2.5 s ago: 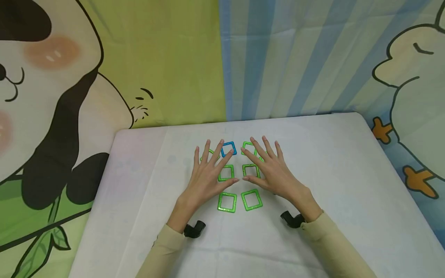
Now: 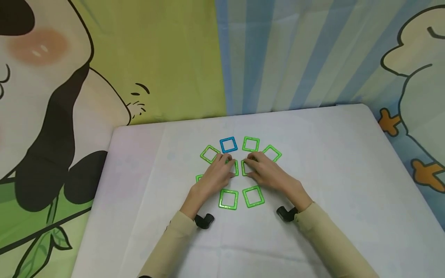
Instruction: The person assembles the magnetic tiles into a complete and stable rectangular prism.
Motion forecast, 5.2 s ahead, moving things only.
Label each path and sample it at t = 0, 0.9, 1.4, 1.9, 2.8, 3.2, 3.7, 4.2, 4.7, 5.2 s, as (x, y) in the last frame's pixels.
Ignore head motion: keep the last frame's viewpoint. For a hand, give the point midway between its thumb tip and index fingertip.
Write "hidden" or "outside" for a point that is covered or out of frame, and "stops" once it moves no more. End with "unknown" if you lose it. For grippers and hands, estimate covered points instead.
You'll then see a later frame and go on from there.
green square magnetic tile: (203, 181) (203, 181) (206, 182) (206, 182) (206, 182) (209, 178) (217, 168) (220, 167) stops
left hand: (233, 167) (231, 167) (208, 179) (204, 178) (205, 183) (208, 178) (218, 168) (219, 166) stops

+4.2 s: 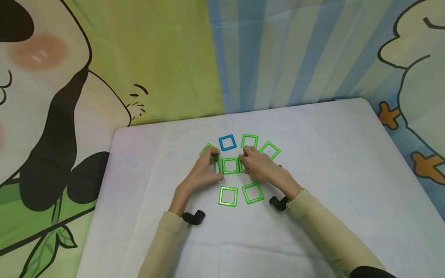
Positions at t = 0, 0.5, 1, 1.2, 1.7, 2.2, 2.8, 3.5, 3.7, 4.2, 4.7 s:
green square magnetic tile: (228, 196) (228, 196) (228, 196) (228, 196) (228, 196) (228, 196) (227, 196) (228, 195) (229, 191) (230, 179) (230, 173)
right hand: (240, 166) (239, 166) (239, 166) (239, 166) (239, 165) (234, 176) (225, 198) (225, 189) (226, 186) (227, 179) (227, 174)

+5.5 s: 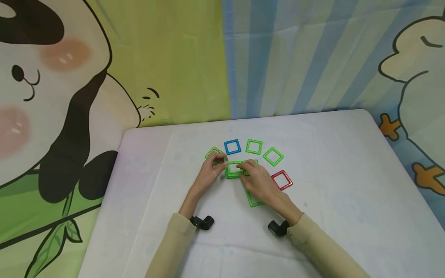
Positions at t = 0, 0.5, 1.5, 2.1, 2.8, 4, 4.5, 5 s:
green square magnetic tile: (256, 196) (256, 196) (255, 195) (257, 187) (254, 179) (250, 174) (251, 174) (253, 179)
right hand: (236, 173) (248, 182) (252, 188) (255, 182) (253, 176) (250, 173) (253, 171) (268, 173)

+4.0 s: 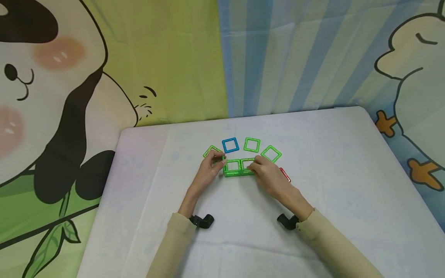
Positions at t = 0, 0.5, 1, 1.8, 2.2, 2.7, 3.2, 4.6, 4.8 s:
red square magnetic tile: (280, 178) hidden hidden (277, 179) (277, 179) (272, 176) (266, 171) (259, 170) (259, 170)
right hand: (249, 171) (251, 169) (266, 171) (274, 179) (276, 178) (270, 177) (264, 172) (258, 170) (257, 171)

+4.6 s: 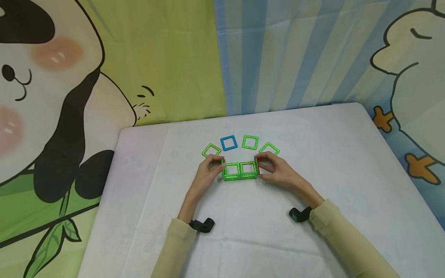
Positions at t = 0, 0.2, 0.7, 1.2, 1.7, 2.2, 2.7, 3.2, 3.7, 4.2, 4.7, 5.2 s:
green square magnetic tile: (248, 169) (248, 169) (248, 169) (249, 169) (248, 175) (241, 185) (232, 188) stops
green square magnetic tile: (232, 177) (232, 177) (232, 177) (231, 178) (229, 176) (225, 174) (221, 172) stops
green square magnetic tile: (249, 175) (249, 175) (249, 175) (249, 176) (245, 182) (234, 189) (223, 190) stops
red square magnetic tile: (257, 167) (257, 167) (257, 168) (258, 168) (255, 177) (245, 192) (232, 197) stops
left hand: (223, 162) (223, 162) (219, 162) (219, 170) (217, 167) (217, 162) stops
right hand: (256, 168) (255, 168) (254, 169) (254, 169) (255, 179) (252, 193) (243, 197) (258, 167) (267, 153) (267, 151) (268, 151) (268, 155)

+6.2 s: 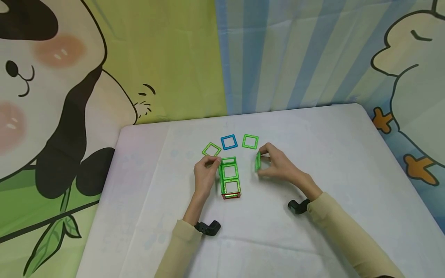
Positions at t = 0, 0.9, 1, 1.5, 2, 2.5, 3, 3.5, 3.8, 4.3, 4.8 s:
green square magnetic tile: (258, 161) (244, 166) (243, 166) (239, 166) stops
green square magnetic tile: (250, 141) (250, 141) (250, 141) (250, 141) (250, 141) (250, 141) (249, 141) (249, 142) (250, 143) (253, 146) (254, 149)
right hand: (258, 163) (244, 167) (243, 168) (238, 168) (237, 168) (242, 158) (244, 146) (244, 143) (246, 143) (250, 143) (250, 149)

